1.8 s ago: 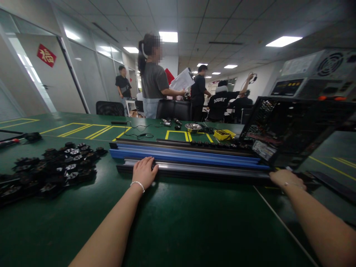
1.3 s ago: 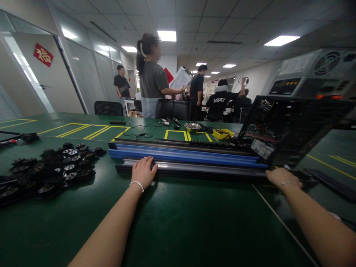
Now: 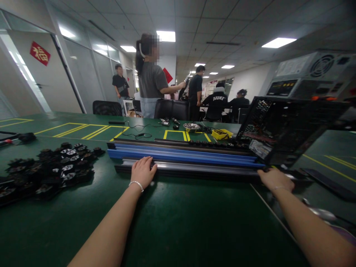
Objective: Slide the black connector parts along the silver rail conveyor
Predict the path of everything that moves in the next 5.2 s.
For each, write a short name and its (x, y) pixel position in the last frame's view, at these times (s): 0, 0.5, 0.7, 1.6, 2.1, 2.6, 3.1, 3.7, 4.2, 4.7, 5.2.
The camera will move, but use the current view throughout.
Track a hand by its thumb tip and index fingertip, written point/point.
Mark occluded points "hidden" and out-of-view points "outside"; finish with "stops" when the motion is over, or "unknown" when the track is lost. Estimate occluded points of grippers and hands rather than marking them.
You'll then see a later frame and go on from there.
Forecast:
black connector part: (266, 170) (263, 170) (262, 170) (259, 170) (254, 170) (248, 169) (247, 170) (245, 169) (241, 169) (237, 169) (235, 169)
right hand: (258, 169)/(266, 172) (256, 169)/(263, 171) (255, 169)/(263, 171) (251, 169)/(259, 171) (246, 168)/(254, 170) (241, 168)/(248, 170) (241, 168)/(248, 169) (238, 168)/(245, 170) (234, 168)/(241, 170) (230, 168)/(236, 170) (229, 168)/(234, 170)

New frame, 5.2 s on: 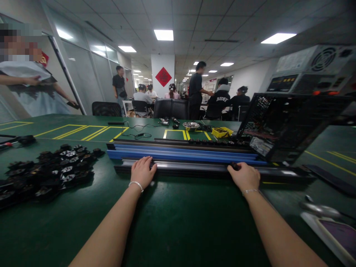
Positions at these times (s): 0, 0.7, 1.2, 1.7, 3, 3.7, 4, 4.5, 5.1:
black connector part: (236, 167) (232, 167) (230, 166) (227, 166) hidden (223, 166) stops
right hand: (229, 166)/(235, 168) (226, 166)/(232, 168) (224, 166)/(230, 168) (221, 165)/(227, 169) unknown

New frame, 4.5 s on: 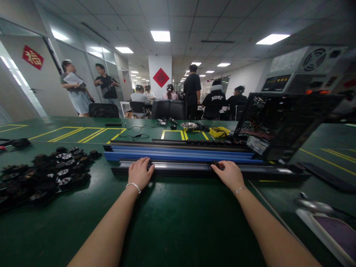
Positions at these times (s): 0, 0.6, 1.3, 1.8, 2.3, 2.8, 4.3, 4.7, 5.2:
black connector part: (219, 165) (218, 165) (215, 165) (213, 165) (210, 165) (208, 165) (203, 165) (201, 165) (200, 165)
right hand: (213, 165)/(217, 167) (212, 165)/(217, 167) (211, 166)/(214, 166) (210, 166)/(213, 166) (210, 166)/(212, 166) (209, 167)/(210, 165) (208, 168)/(206, 166) (207, 169)/(204, 166) (206, 170)/(203, 166)

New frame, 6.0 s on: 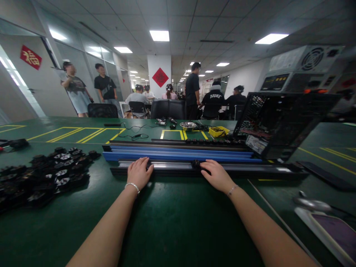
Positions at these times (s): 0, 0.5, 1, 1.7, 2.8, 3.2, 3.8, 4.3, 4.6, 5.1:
black connector part: (196, 165) (194, 165) (193, 164) (191, 164) (187, 164) (187, 164) (185, 164) (181, 164) (179, 164) (174, 164)
right hand: (202, 171)/(199, 166) (201, 171)/(198, 166) (200, 173)/(197, 166) (198, 174)/(195, 166) (193, 176)/(191, 165) (194, 175)/(191, 165) (189, 176)/(187, 165) (186, 176)/(184, 165) (185, 177)/(183, 165) (183, 179)/(180, 165)

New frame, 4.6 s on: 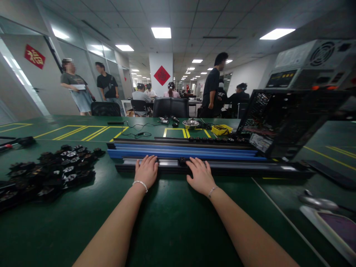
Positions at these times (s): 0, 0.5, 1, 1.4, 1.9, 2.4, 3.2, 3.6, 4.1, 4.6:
black connector part: (182, 162) (178, 161) (176, 161) (175, 161) (173, 161) (172, 160) (168, 161) (166, 160) (165, 160) (162, 160)
left hand: (156, 163)/(157, 157) (179, 178)/(181, 160) unknown

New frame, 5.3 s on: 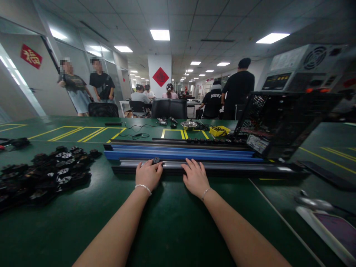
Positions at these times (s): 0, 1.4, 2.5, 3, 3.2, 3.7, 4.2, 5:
black connector part: (156, 161) (148, 161) (141, 160) (138, 160) (138, 161) (138, 160) (135, 160) (126, 160)
left hand: (160, 166)/(162, 163) (154, 163)/(156, 162) (145, 161)/(149, 161) (143, 161)/(147, 161) (142, 161)/(146, 161) (144, 161)/(146, 160) (141, 160)/(143, 160) (132, 159)/(132, 160)

